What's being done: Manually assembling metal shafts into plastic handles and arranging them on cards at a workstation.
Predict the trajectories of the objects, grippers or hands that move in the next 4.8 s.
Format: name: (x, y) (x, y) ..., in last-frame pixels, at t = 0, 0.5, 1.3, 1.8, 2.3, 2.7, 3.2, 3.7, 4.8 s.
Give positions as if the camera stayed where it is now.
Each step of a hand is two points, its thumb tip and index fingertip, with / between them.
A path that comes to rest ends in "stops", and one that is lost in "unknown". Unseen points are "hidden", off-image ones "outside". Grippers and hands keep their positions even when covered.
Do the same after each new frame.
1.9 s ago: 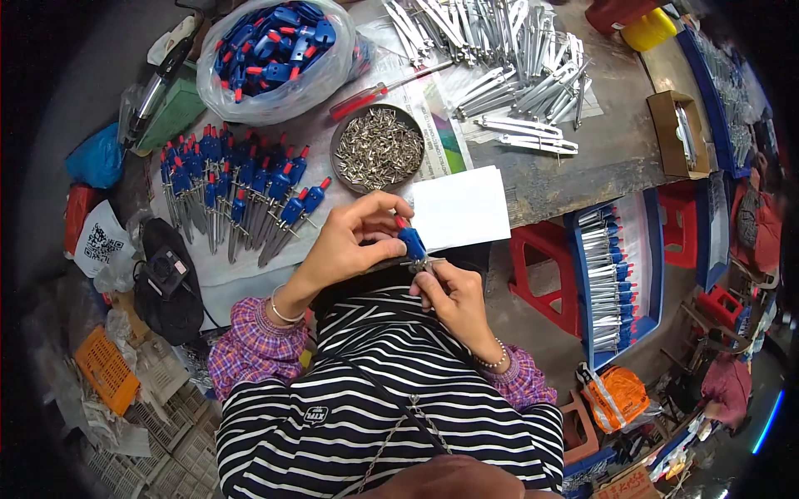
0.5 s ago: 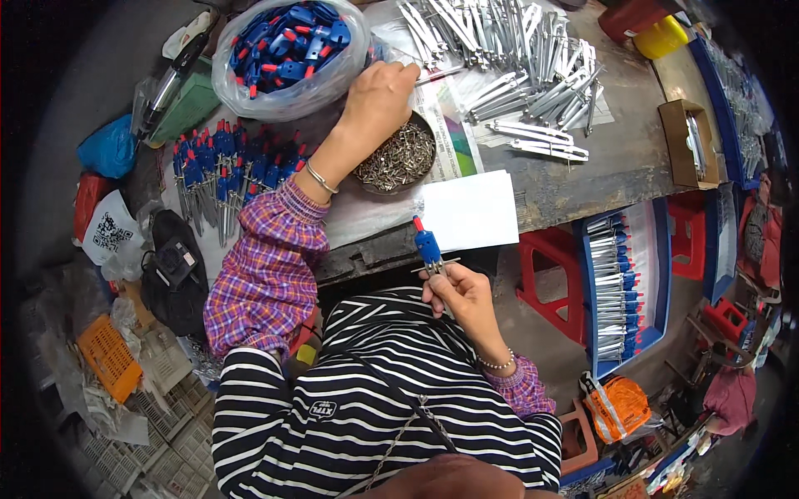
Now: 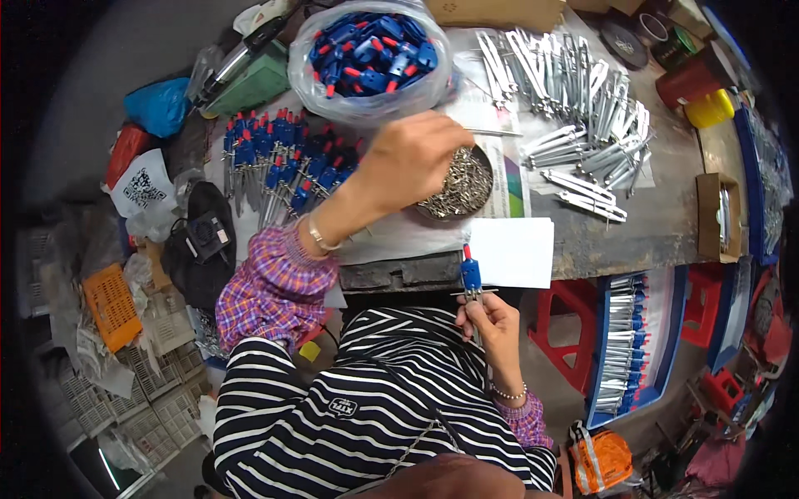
left hand: (443, 143)/(462, 139) (285, 65)/(297, 48) (422, 183)/(437, 163) (445, 151)/(461, 144) (467, 196)/(478, 189) (439, 185)/(446, 172) (439, 183)/(444, 175) (442, 230)/(452, 220) (435, 307)/(446, 308)

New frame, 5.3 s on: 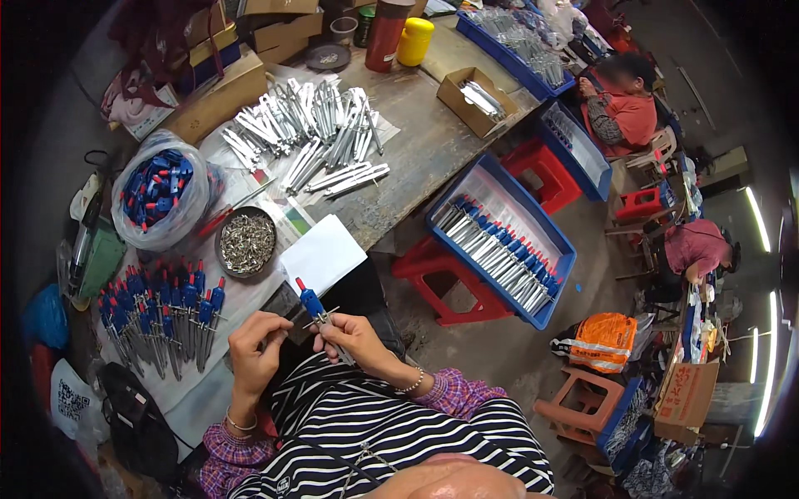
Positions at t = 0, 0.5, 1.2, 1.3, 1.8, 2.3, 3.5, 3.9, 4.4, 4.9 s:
metal compass with blue head and red tip: (320, 317) (311, 333) (309, 363) (306, 369) (303, 383) (305, 373) (304, 334) stops
left hand: (281, 332)/(285, 324) (269, 336)/(271, 332) (256, 335)/(259, 327) (252, 335)/(254, 327) (250, 340)/(252, 333) (260, 335)/(262, 328) (286, 334)/(282, 324) (288, 334)/(284, 328) (286, 332)/(280, 327) (288, 332)/(278, 307)
right hand: (322, 327)/(311, 329) (314, 345)/(304, 348) (314, 374)/(305, 378) (312, 381)/(303, 385) (309, 391)/(302, 397) (310, 382)/(303, 388) (311, 348)/(306, 351) (307, 351)/(304, 353) (308, 350)/(304, 350) (313, 351)/(305, 337)

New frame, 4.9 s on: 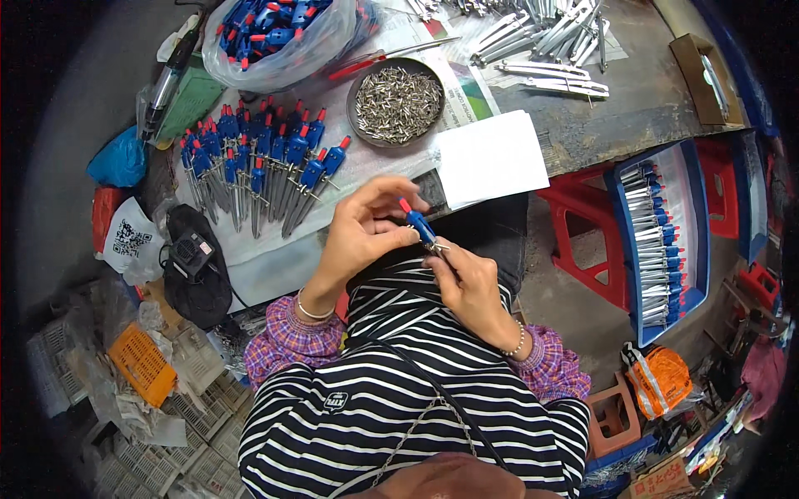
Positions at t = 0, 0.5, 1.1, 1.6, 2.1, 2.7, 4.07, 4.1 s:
metal compass with blue head and red tip: (431, 242) (428, 242) (428, 243) (429, 245) (459, 229) (474, 211) (466, 208) (466, 207)
red-handled screwdriver: (386, 55) (386, 55) (386, 55) (386, 55) (386, 55) (412, 44) (473, 183) (416, 212)
left hand: (415, 231)/(414, 195) (411, 235)/(416, 206) (412, 235)/(418, 206) (414, 234)/(421, 206) (439, 193)/(448, 157) (406, 40)/(404, 34) (458, 200)/(472, 197) (465, 206)/(478, 202)
right hand: (434, 260)/(431, 240) (434, 259)/(427, 251) (429, 261)/(420, 265) (431, 264)/(420, 264) (461, 247)/(446, 246) (478, 227)/(464, 223) (470, 219)/(457, 219) (470, 219)/(457, 220)

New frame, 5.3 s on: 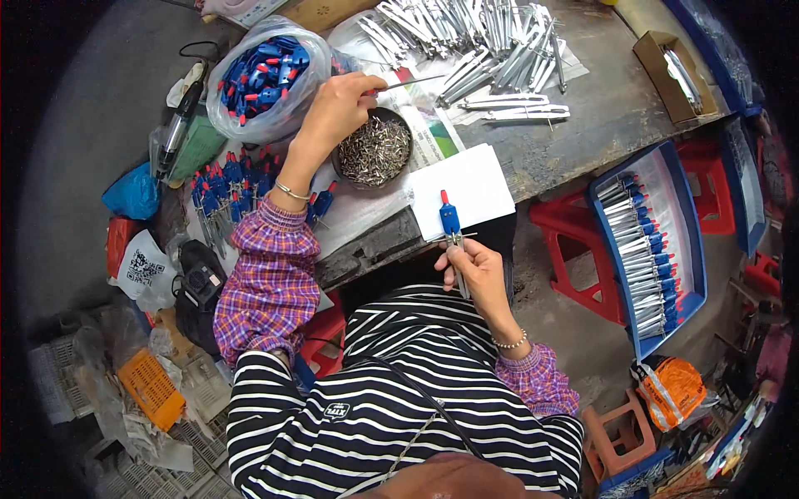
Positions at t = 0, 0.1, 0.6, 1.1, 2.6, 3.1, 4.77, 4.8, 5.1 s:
metal compass with blue head and red tip: (453, 236) (453, 235) (453, 235) (456, 234) (314, 220) stops
red-handled screwdriver: (380, 89) (383, 93) (396, 104) (402, 117) (395, 107) stops
bare metal compass body: (504, 101) (504, 101) (504, 101) (504, 101) (504, 101) (504, 101) (456, 218) (455, 222) (446, 238)
left hand: (369, 97)/(382, 84) (371, 97)/(386, 84) (375, 101)/(394, 96) (388, 99)/(407, 94) (230, 208)/(225, 190) (219, 213)/(216, 196) (400, 214)/(418, 194) (414, 222)/(433, 202) (422, 238)/(435, 234)
right hand: (451, 249)/(439, 247) (451, 247)/(439, 247) (451, 248)/(440, 248) (453, 248)/(442, 247) (414, 279)/(411, 278) (461, 235)/(457, 222) (512, 213)/(502, 203) (499, 220)/(489, 211) (470, 233)/(463, 223)

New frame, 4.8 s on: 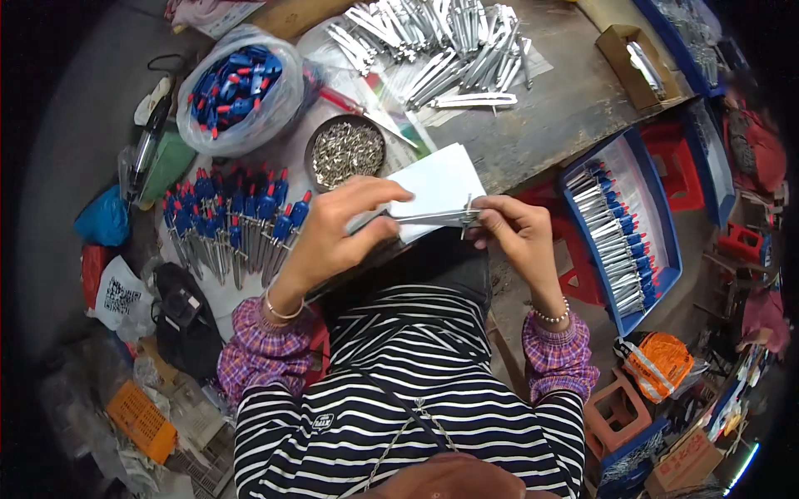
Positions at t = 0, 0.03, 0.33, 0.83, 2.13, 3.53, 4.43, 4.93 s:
bare metal compass body: (431, 218) (430, 223) (422, 239) (424, 232) (417, 256) (408, 250) (491, 230) (462, 236)
left hand: (379, 219)/(394, 198) (393, 225)/(410, 204) (401, 241)/(413, 236) (403, 251)/(409, 228) (403, 245)/(405, 237) (402, 250)/(400, 244) (424, 185)/(433, 162) (356, 110)/(375, 98)
right hand: (486, 208)/(476, 200) (474, 216)/(464, 209) (448, 232)/(439, 222) (447, 232)/(455, 192) (409, 271)/(401, 258) (405, 277)/(394, 268) (486, 232)/(478, 221) (459, 242)/(450, 240)

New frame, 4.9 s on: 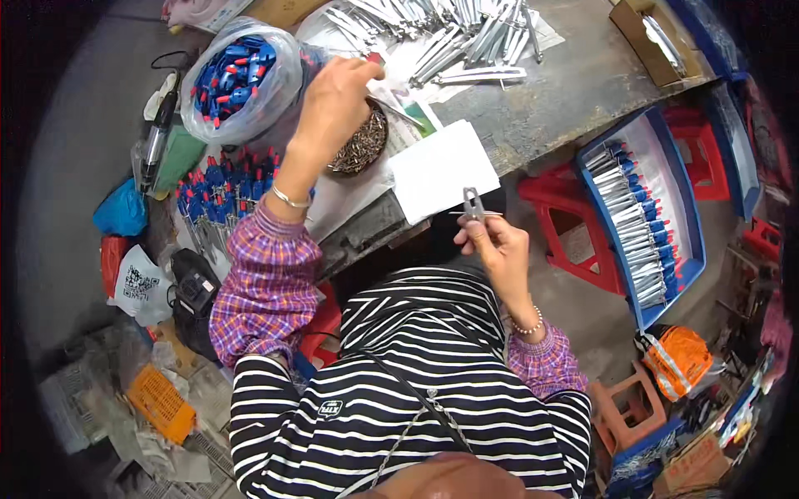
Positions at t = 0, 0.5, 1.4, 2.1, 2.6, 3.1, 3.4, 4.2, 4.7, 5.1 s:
red-handled screwdriver: (373, 99) (370, 98) (376, 85) (391, 152) (397, 153) (426, 183) (419, 177) (421, 179) (429, 189) (426, 187)
bare metal compass body: (476, 217) (454, 215) (452, 218) (447, 216) (445, 217) (445, 230) (441, 223) (438, 217) (450, 224) (442, 222)
left hand: (360, 88)/(379, 75) (335, 82)/(358, 70) (344, 97)/(358, 75) (419, 181)/(421, 168) (418, 179)/(422, 168) (437, 218)/(435, 212) (432, 214)/(430, 201) (435, 210)/(430, 207) (440, 212)/(434, 215) (439, 224)/(432, 221)
right hand: (470, 223)/(461, 221) (456, 225)/(457, 230) (455, 228)/(460, 230) (449, 227)/(451, 234) (448, 227)/(441, 237) (442, 238)/(429, 236) (438, 244)/(428, 228) (434, 247)/(425, 225) (445, 231)/(434, 231) (442, 232)/(430, 237)

